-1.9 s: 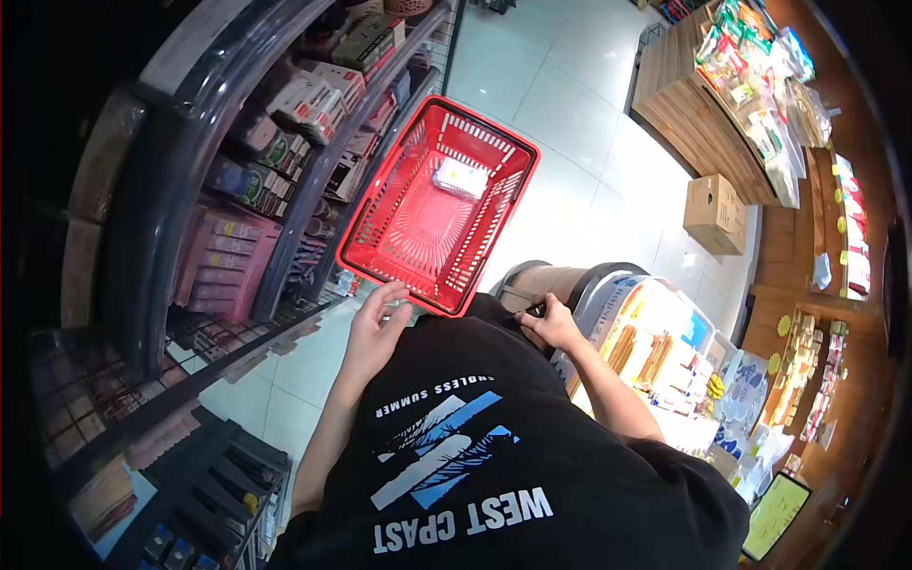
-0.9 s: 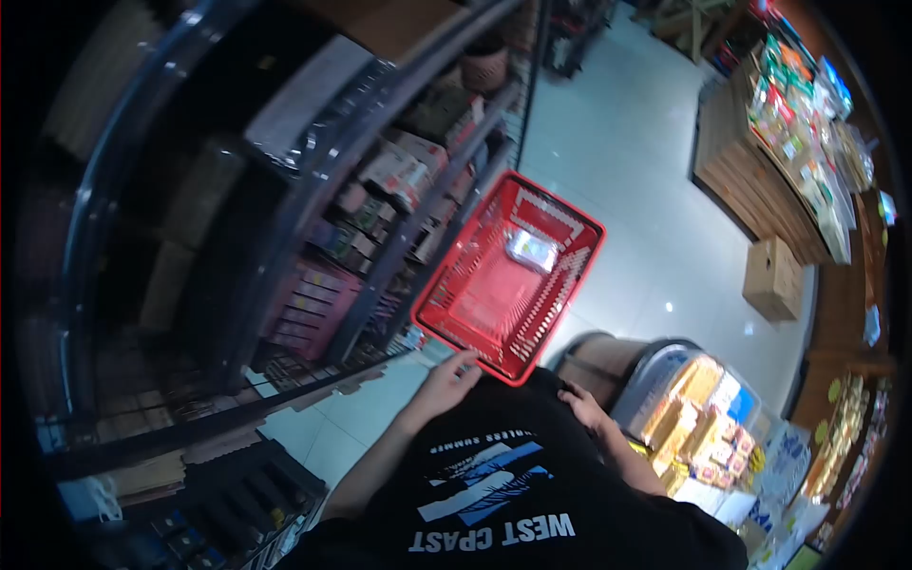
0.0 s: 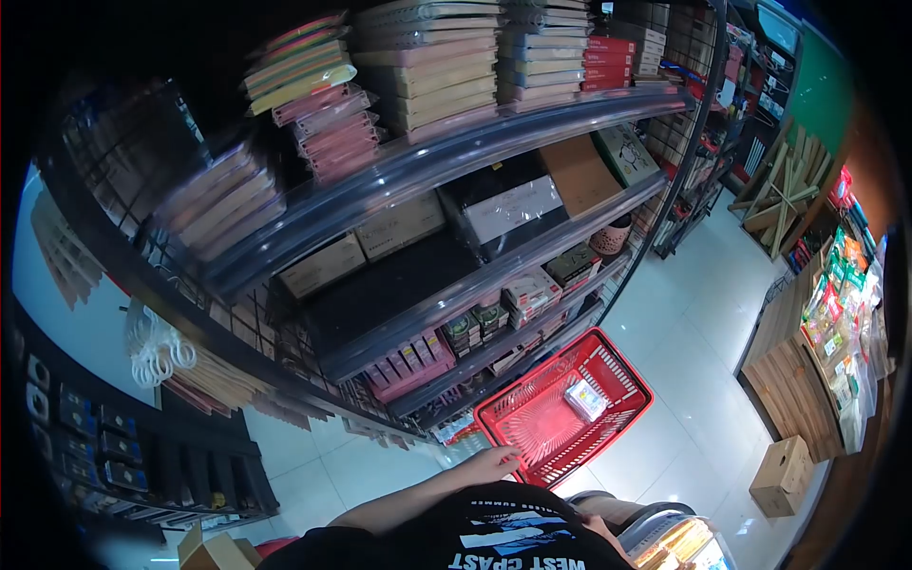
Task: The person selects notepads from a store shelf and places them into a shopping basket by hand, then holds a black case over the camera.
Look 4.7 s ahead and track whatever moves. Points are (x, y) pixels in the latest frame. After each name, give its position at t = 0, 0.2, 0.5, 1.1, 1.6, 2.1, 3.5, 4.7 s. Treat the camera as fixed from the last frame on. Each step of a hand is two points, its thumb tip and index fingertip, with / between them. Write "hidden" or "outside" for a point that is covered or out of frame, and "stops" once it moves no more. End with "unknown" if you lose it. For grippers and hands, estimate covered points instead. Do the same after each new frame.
red shopping basket: (564, 410) (564, 410) (564, 410) (564, 410) (564, 410) (564, 408) (608, 365) (598, 381)
left hand: (519, 465)/(521, 453) (519, 466)/(521, 456) (509, 470)/(512, 460) (508, 451)/(493, 454) (509, 445)/(505, 451) (504, 441)/(501, 444) (556, 399)/(552, 404) (451, 409)/(450, 385)
right hand: (571, 517)/(569, 517) (569, 517)/(572, 520) (562, 519)/(566, 521) (568, 519)/(569, 518) (587, 500)/(590, 501) (570, 461)/(575, 467) (611, 427)/(616, 426) (580, 210)/(571, 180)

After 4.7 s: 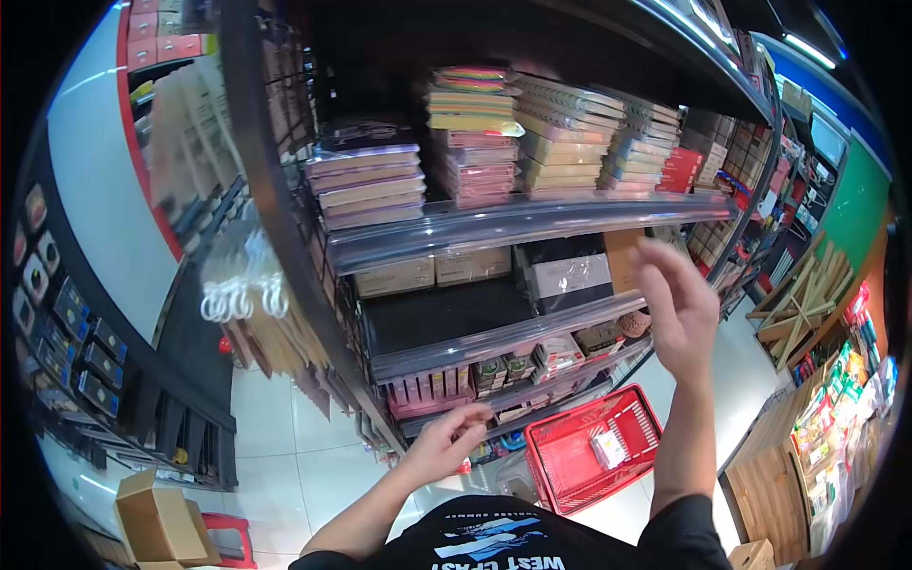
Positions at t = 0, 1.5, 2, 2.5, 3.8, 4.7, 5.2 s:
dark purple cartoon notepads: (363, 142) (363, 142) (356, 144) (364, 144) (536, 429) (582, 461) (600, 449)
left hand: (483, 432)/(486, 412) (387, 252)/(322, 201) (385, 216)/(321, 190) (384, 228)/(325, 179) (537, 453)/(528, 423) (547, 475)/(541, 468) (536, 472)/(528, 468)
right hand: (650, 285)/(646, 262) (392, 166)/(364, 130) (424, 170)/(361, 125) (432, 160)/(400, 129) (570, 468)/(574, 442) (598, 458)/(602, 458) (615, 446)/(616, 445)

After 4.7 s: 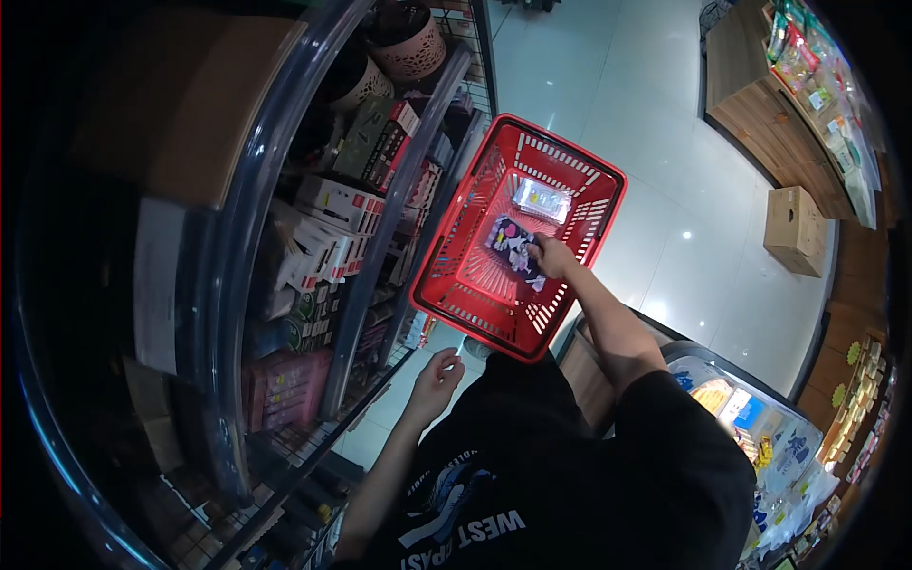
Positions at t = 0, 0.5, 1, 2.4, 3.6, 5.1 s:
dark purple cartoon notepads: (516, 252) (528, 212) (544, 191) stops
left hand: (461, 369)/(455, 351) (451, 364)/(446, 353) (451, 365)/(445, 354) (346, 492)/(342, 484) outside/(235, 559) (472, 387)/(457, 352)
right hand: (528, 248)/(535, 235) (540, 211)/(544, 199) (535, 204)/(540, 200) unknown

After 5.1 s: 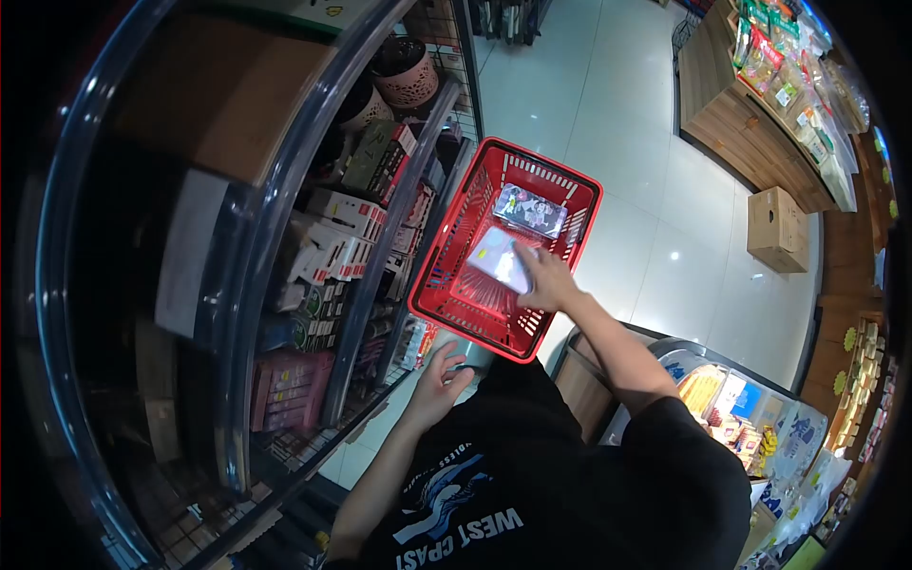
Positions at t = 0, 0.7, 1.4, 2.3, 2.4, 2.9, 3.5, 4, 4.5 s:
pale lavender notepads: (503, 259) (531, 205) stops
light blue cartoon notepads: hidden hidden hidden hidden hidden (112, 540) outside (415, 398) (524, 230)
right hand: (521, 304)/(519, 244) (528, 223)/(528, 201) (520, 250)/(517, 238) unknown

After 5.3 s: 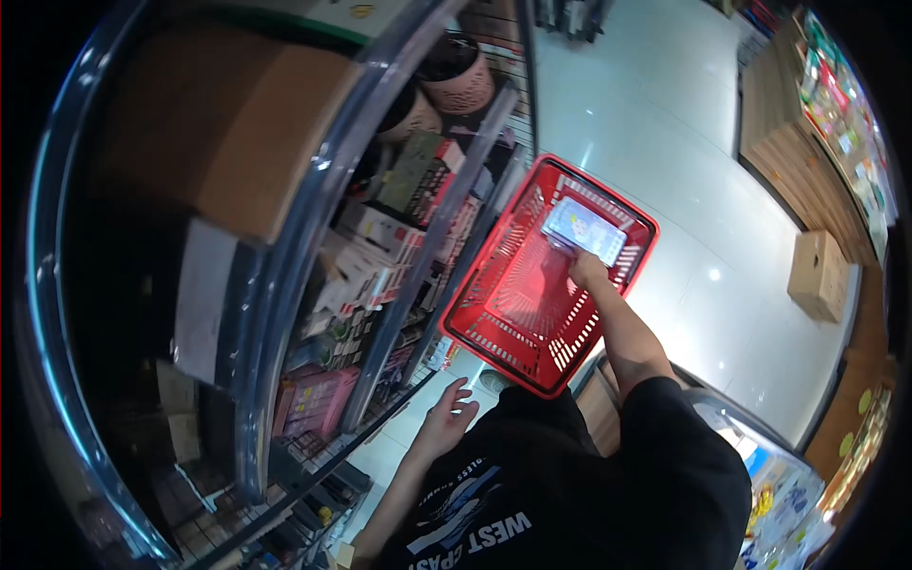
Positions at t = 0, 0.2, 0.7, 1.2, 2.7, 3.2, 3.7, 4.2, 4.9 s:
bunch of green, yellow and red notepad packs: hidden hidden hidden hidden hidden (380, 483) (452, 399) (507, 342) (550, 279)
left hand: (477, 407)/(465, 381) (470, 412)/(463, 386) (369, 484)/(356, 452) (327, 521)/(310, 501) (307, 553)/(270, 524) (379, 501)/(374, 457) (455, 414)/(449, 384) (514, 353)/(506, 336) (503, 352)/(498, 340)
right hand: (571, 259)/(575, 260) (557, 265)/(553, 258) (264, 418)/(252, 383) unknown

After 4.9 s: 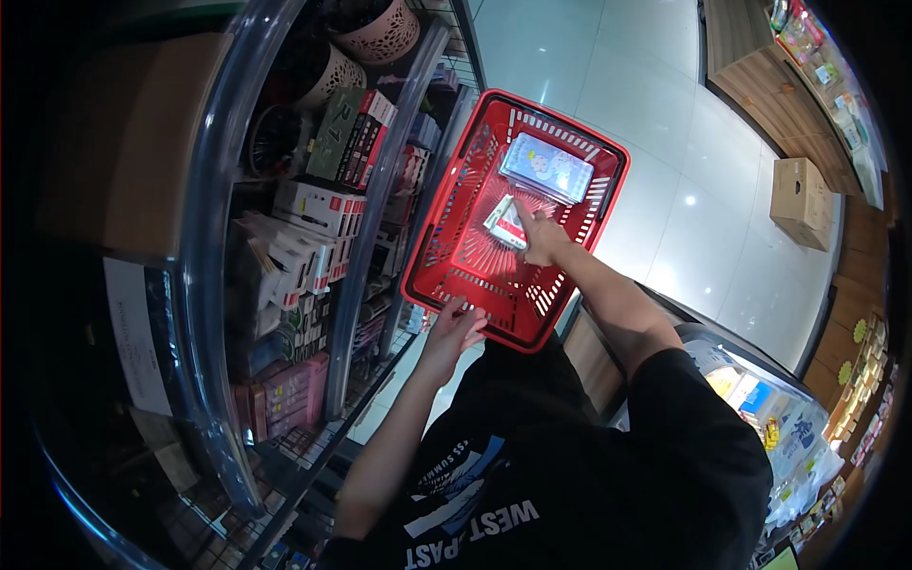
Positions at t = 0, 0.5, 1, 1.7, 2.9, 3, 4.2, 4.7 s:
bunch of green, yellow and red notepad packs: (513, 224) (532, 220) (524, 218) stops
small pink and white notepads: hidden hidden hidden hidden hidden hidden (359, 469) (436, 377)
left hand: (470, 313)/(465, 299) (445, 355)/(445, 344) (445, 365)/(442, 352) (427, 402)/(421, 374) (384, 462)/(376, 441) (376, 468)/(369, 446) (353, 479)/(326, 441) (431, 390)/(416, 359)
right hand: (523, 256)/(520, 199) (535, 239)/(528, 198) (531, 248)/(529, 230) (378, 298)/(374, 277) unknown

